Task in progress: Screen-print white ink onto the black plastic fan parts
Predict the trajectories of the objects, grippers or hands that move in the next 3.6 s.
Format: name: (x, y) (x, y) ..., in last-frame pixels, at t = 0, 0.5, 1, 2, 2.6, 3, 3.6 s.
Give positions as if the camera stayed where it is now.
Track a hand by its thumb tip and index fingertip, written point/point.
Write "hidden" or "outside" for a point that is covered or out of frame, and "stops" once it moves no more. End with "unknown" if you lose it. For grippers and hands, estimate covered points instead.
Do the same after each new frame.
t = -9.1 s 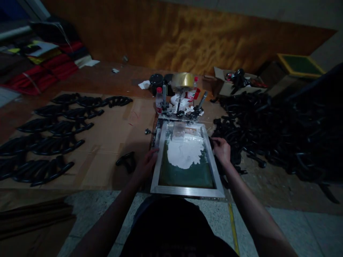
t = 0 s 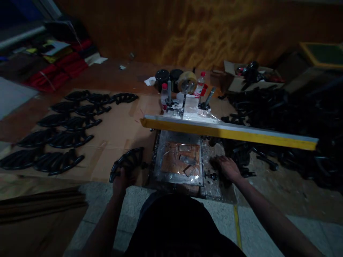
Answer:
aluminium screen-printing frame: (209, 128) (209, 125) (188, 156) (188, 155) (205, 129) (207, 120) (207, 120)
small ink squeegee: (192, 106) (192, 106) (192, 106) (182, 145) (192, 105) stops
black plastic part: (216, 163) (180, 152) hidden hidden (184, 152) (155, 166) hidden
right hand: (221, 163)/(214, 160) (184, 157)/(178, 154) (211, 134)/(211, 125) (184, 149)/(180, 142) (194, 151)/(195, 150) (166, 168)/(165, 167) (132, 165)/(135, 160)

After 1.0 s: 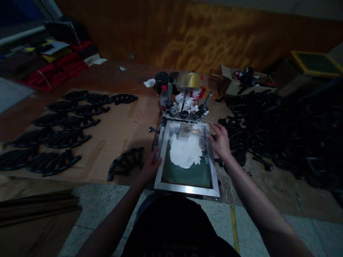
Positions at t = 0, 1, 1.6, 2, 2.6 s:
aluminium screen-printing frame: (186, 157) (186, 157) (203, 130) (205, 122) (205, 122)
small ink squeegee: (184, 133) (181, 146) (191, 107) stops
black plastic part: hidden hidden (182, 154) (153, 167) hidden
bunch of black plastic parts: (126, 163) (126, 163) (126, 163) (126, 163) (119, 160)
left hand: (161, 157)/(159, 150) (163, 158)/(160, 152) (157, 118)/(165, 121) (159, 164)/(163, 167) (118, 171)/(120, 171)
right hand: (209, 135)/(209, 127) (183, 150)/(179, 143) (192, 152)/(194, 151) (165, 169)/(164, 168) (130, 166)/(133, 161)

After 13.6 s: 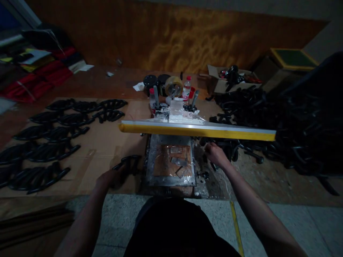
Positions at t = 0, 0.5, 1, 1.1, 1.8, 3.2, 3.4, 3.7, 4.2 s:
aluminium screen-printing frame: (189, 128) (189, 131) (179, 157) (178, 157) (180, 158) (172, 131) (172, 131) (184, 129) (182, 157)
small ink squeegee: (176, 108) (176, 108) (173, 134) (170, 138) (170, 152) (175, 110) stops
black plastic part: (206, 146) (172, 155) hidden hidden hidden hidden hidden hidden (112, 174)
black plastic part: hidden hidden hidden hidden hidden (221, 154) (216, 152) (174, 157) hidden
left hand: (126, 168)/(126, 166) (143, 125)/(153, 125) (156, 162)/(153, 154) stops
right hand: (205, 153)/(204, 152) (180, 161)/(175, 157) (181, 137)/(180, 126) (176, 142)/(173, 139) (173, 157)/(168, 153) (226, 143)/(222, 138) (214, 148)/(211, 144) (181, 161)/(171, 156) (203, 146)/(202, 144)

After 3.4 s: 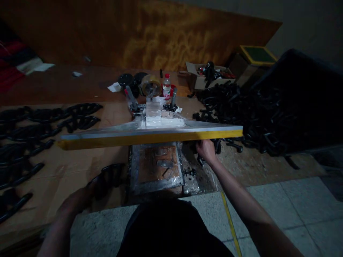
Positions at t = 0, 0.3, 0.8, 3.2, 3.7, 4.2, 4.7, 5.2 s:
aluminium screen-printing frame: (155, 132) (168, 129) (169, 158) (170, 132) (170, 132) (172, 133) (166, 157) (167, 158)
small ink squeegee: (153, 111) (153, 111) (153, 111) (153, 111) (153, 111) (153, 111) (155, 140) (154, 159)
black plastic part: (200, 148) (159, 160) hidden hidden hidden (76, 200) stops
black plastic part: hidden hidden hidden (199, 147) (158, 159) (162, 159) hidden hidden
right hand: (198, 144)/(196, 141) (167, 162)/(157, 159) (188, 144)/(187, 142) (198, 144)/(195, 140) (163, 160)/(156, 158) (178, 151)/(174, 148) (162, 144)/(159, 140) (165, 161)/(161, 160)

